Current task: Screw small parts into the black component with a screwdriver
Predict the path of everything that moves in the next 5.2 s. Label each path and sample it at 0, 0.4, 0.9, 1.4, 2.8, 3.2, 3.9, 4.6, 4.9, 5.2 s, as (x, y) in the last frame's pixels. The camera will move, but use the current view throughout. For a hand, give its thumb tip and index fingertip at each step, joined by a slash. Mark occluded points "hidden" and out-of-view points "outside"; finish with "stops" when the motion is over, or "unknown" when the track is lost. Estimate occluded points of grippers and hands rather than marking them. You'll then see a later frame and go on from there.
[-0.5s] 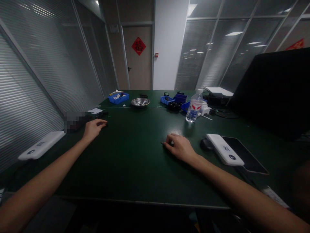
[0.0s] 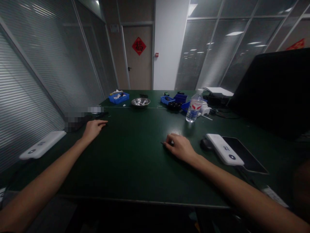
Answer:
small screwdriver: (168, 143) (169, 143) (168, 143) (168, 143) (166, 147) (165, 150) (166, 148) (168, 144) stops
black plastic component: hidden hidden hidden (104, 124) (153, 147) (153, 148) (152, 148) (153, 148) (152, 148) (150, 146)
left hand: (105, 125)/(108, 123) (106, 124)/(108, 124) (105, 125)/(107, 125) (107, 126)/(109, 125) (156, 149)/(160, 147) (156, 152)/(161, 150) (156, 154)/(161, 148) (151, 147)/(158, 144) (155, 151)/(158, 147) (155, 150)/(156, 147)
right hand: (166, 144)/(168, 144) (166, 144)/(168, 144) (166, 144)/(168, 144) (166, 144)/(168, 144) (162, 149)/(163, 148) (161, 151)/(162, 151) (161, 149)/(162, 149) (163, 146)/(165, 145) stops

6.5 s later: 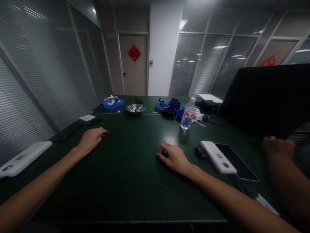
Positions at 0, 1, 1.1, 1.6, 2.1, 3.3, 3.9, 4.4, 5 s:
small screwdriver: (163, 154) (159, 161) (158, 161) (159, 161) (159, 163) (158, 164) (158, 164) (159, 160) (162, 155)
black plastic component: hidden (142, 157) (142, 158) (143, 160) (143, 162) stops
left hand: (103, 137)/(108, 134) (146, 163)/(153, 153) (147, 163)/(152, 152) (145, 164)/(149, 161) (144, 165)/(149, 162) (147, 168)/(150, 163) (148, 168)/(152, 163) (146, 164)/(152, 159) (145, 166)/(149, 161)
right hand: (159, 156)/(161, 155) (154, 163)/(155, 161) (154, 163)/(155, 162) (154, 163)/(156, 162) (154, 164)/(155, 164) (153, 166)/(154, 166) (151, 164)/(152, 166) (153, 162)/(154, 161) (158, 157)/(159, 157)

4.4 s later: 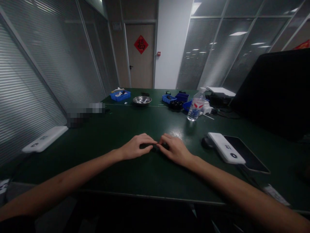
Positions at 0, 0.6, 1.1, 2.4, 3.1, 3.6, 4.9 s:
black plastic component: (149, 147) (148, 147) (144, 142) (101, 121) hidden hidden hidden
black plastic component: hidden hidden hidden hidden (100, 122) (114, 123) (149, 148)
left hand: (152, 148)/(159, 144) (151, 150)/(155, 145) (147, 144)/(151, 141) (105, 123)/(107, 122) (103, 122)/(104, 122) (117, 125)/(118, 125) (153, 151)/(157, 149)

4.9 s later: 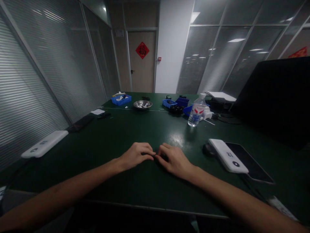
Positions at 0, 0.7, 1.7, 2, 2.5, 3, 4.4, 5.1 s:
small screwdriver: (164, 157) (165, 153) (167, 151) (168, 149) (168, 149) (168, 149) (167, 151) (167, 154)
black plastic component: (150, 155) (149, 154) (149, 152) (150, 148) (117, 131) (105, 128) hidden hidden
black plastic component: hidden hidden hidden hidden hidden hidden (146, 146) (150, 152)
left hand: (154, 159)/(157, 157) (154, 156)/(159, 154) (155, 154)/(153, 153) (155, 152)/(153, 151) (121, 133)/(123, 129) (109, 128)/(110, 127) (148, 149)/(149, 147) (154, 155)/(157, 152)
right hand: (159, 158)/(160, 158) (159, 154)/(161, 154) (162, 152)/(163, 152) (164, 150)/(165, 150) (164, 150)/(165, 151) (163, 151)/(165, 151) (163, 152)/(165, 152) (163, 154)/(164, 154)

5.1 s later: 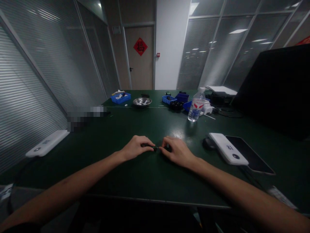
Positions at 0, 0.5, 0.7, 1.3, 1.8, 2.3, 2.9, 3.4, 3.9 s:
small screwdriver: (167, 148) (165, 150) (166, 148) (166, 148) (167, 146) (170, 141) (168, 124) (174, 113) (176, 113)
black plastic component: (150, 147) (150, 149) (150, 147) (150, 147) (150, 146) (152, 149) (153, 148) (145, 138) (127, 129)
left hand: (153, 150)/(156, 147) (155, 152)/(159, 150) (155, 151)/(158, 149) (156, 151)/(158, 148) (154, 149)/(158, 145) (152, 145)/(157, 146) (158, 151)/(159, 148) (148, 141)/(152, 137) (130, 131)/(132, 129)
right hand: (162, 149)/(164, 148) (160, 151)/(161, 151) (160, 150)/(162, 150) (160, 148)/(162, 150) (161, 147)/(163, 147) (166, 143)/(168, 143) (166, 124)/(167, 123) (172, 113)/(172, 115) (172, 112)/(172, 114)

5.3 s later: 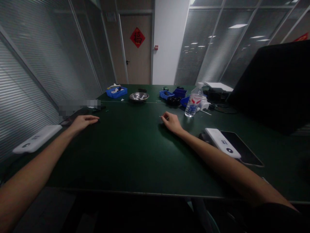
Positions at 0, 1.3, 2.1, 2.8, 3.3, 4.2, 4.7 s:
small screwdriver: (166, 118) (166, 127) (166, 127) (162, 140) (163, 146) (163, 145) (165, 141)
black plastic component: hidden hidden (95, 122) (136, 135) (145, 143) (148, 145) (149, 145)
left hand: (100, 120)/(98, 119) (101, 124)/(100, 123) (99, 124)/(98, 123) (138, 138)/(139, 137) (150, 149)/(152, 143) (152, 152)/(157, 146) (152, 151)/(156, 145)
right hand: (161, 118)/(163, 119) (162, 128)/(162, 129) (162, 128)/(162, 128) (159, 142)/(158, 141) (160, 148)/(160, 148) (158, 147)/(159, 148) (162, 144)/(163, 143)

